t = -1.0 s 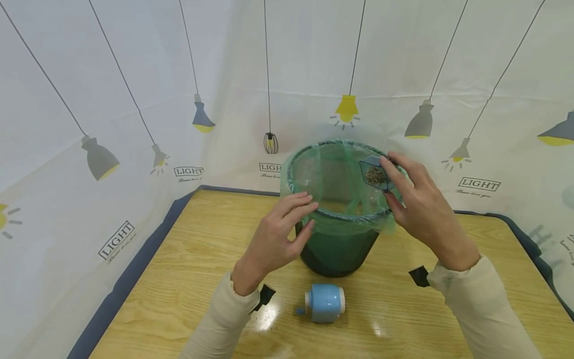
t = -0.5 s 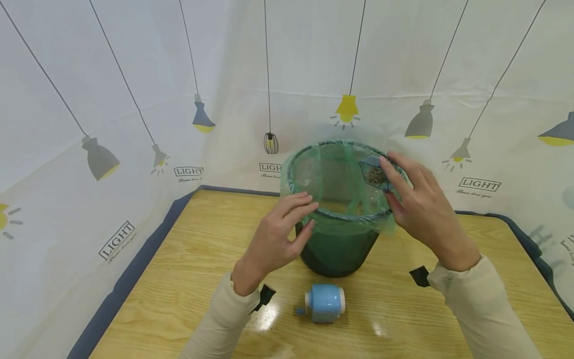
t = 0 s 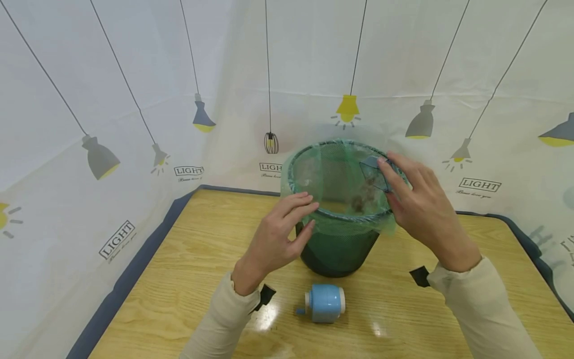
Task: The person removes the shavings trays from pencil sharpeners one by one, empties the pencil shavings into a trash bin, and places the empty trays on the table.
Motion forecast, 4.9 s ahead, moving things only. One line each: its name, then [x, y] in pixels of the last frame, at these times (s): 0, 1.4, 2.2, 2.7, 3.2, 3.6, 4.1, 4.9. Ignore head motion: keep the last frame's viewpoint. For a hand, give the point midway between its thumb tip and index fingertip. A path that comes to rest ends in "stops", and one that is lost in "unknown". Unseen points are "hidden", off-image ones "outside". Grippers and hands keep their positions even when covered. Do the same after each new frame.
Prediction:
transparent shavings tray: [376, 173] [373, 167] [373, 164] [378, 170] [379, 171] [381, 172] [385, 172] [389, 173]
right hand: [380, 179] [378, 176] [380, 176] [383, 178] [385, 178] [387, 178] [391, 178] [394, 179]

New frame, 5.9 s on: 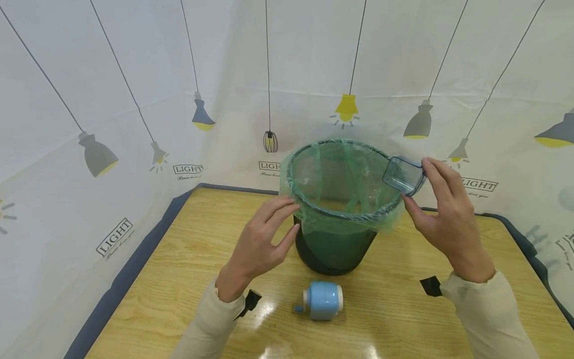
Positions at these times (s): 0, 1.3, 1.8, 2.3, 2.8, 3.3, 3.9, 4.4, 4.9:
transparent shavings tray: [404, 176] [429, 191] [427, 197] [429, 209] [430, 217] [427, 223] [422, 231] [412, 244] [400, 263]
left hand: [299, 215] [292, 225] [291, 227] [287, 229] [286, 230] [283, 232] [281, 234] [278, 236] [275, 237]
right hand: [407, 180] [431, 194] [428, 201] [430, 213] [432, 221] [428, 226] [425, 234] [416, 246] [403, 263]

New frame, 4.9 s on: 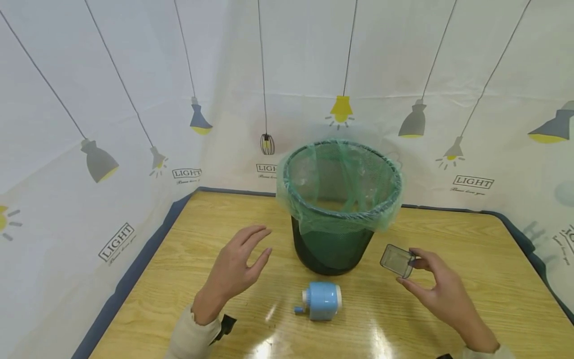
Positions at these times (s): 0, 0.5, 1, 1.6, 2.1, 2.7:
transparent shavings tray: [397, 261] [392, 271] [389, 279] [381, 292] [377, 299] hidden
right hand: [400, 261] [393, 270] [391, 277] [383, 289] [379, 294] unknown

